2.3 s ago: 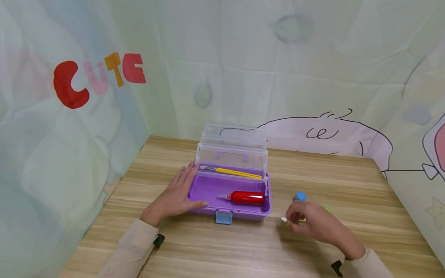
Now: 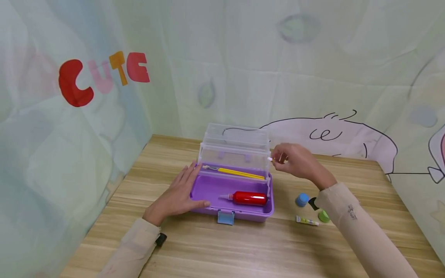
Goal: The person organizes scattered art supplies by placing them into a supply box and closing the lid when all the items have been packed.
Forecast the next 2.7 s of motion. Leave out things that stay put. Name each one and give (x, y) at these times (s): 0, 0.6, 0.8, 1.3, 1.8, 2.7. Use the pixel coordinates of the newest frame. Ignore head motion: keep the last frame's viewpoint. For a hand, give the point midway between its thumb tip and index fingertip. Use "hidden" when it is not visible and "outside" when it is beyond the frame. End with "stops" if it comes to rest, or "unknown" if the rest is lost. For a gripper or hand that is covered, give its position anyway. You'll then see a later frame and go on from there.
small white-capped paint tube with orange label: (273, 161) (268, 152) (265, 149) (262, 147) (261, 145) (256, 146)
right hand: (264, 162) (258, 154) (256, 152) (253, 149) (251, 147) (246, 149)

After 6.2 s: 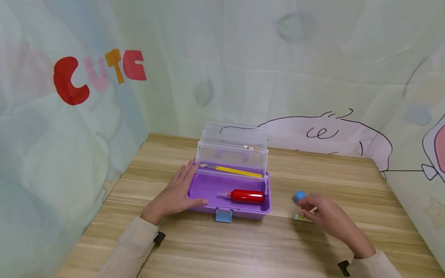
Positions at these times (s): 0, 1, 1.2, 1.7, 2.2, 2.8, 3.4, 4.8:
small white-capped paint tube with yellow label: (301, 218) (301, 218) (303, 223) (300, 221) (299, 220) (295, 218) (290, 202) (266, 153)
right hand: (288, 209) (291, 220) (291, 218) (287, 222) (286, 220) (283, 217) (278, 202) (255, 156)

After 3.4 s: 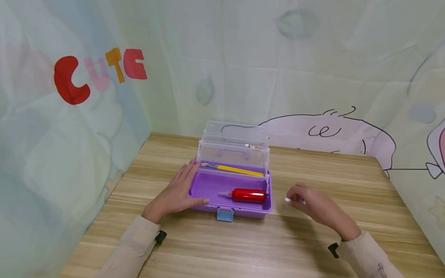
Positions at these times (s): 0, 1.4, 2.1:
small white-capped paint tube with yellow label: (291, 201) (268, 152) (259, 142)
right hand: (279, 201) (257, 155) (248, 145)

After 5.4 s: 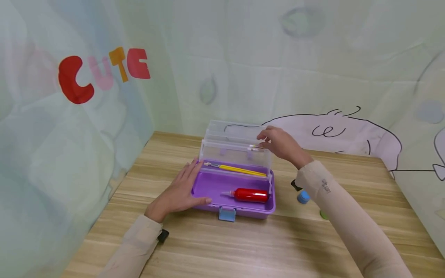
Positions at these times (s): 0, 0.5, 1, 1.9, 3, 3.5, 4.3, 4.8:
right hand: (251, 144) (263, 145) (275, 156) (291, 183) (292, 195) stops

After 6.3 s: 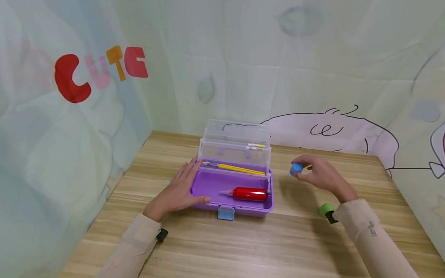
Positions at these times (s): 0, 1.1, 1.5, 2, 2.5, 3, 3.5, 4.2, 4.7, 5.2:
small blue paint pot: (296, 169) (289, 158) (287, 153) (283, 150) (279, 144) (271, 139) (270, 136) (268, 131) (265, 130) (264, 130)
right hand: (283, 169) (276, 158) (274, 154) (270, 150) (266, 145) (260, 140) (258, 137) (257, 131) (253, 131) (253, 131)

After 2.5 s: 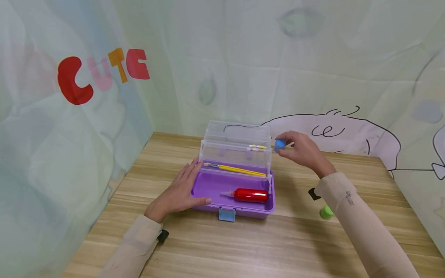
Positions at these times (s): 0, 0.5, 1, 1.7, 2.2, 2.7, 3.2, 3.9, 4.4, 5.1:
small blue paint pot: (280, 145) (272, 140) (271, 137) (269, 132) (266, 131) stops
right hand: (267, 146) (261, 141) (259, 138) (258, 132) (254, 132) (254, 132) (254, 130) (255, 129) (259, 131) (268, 138)

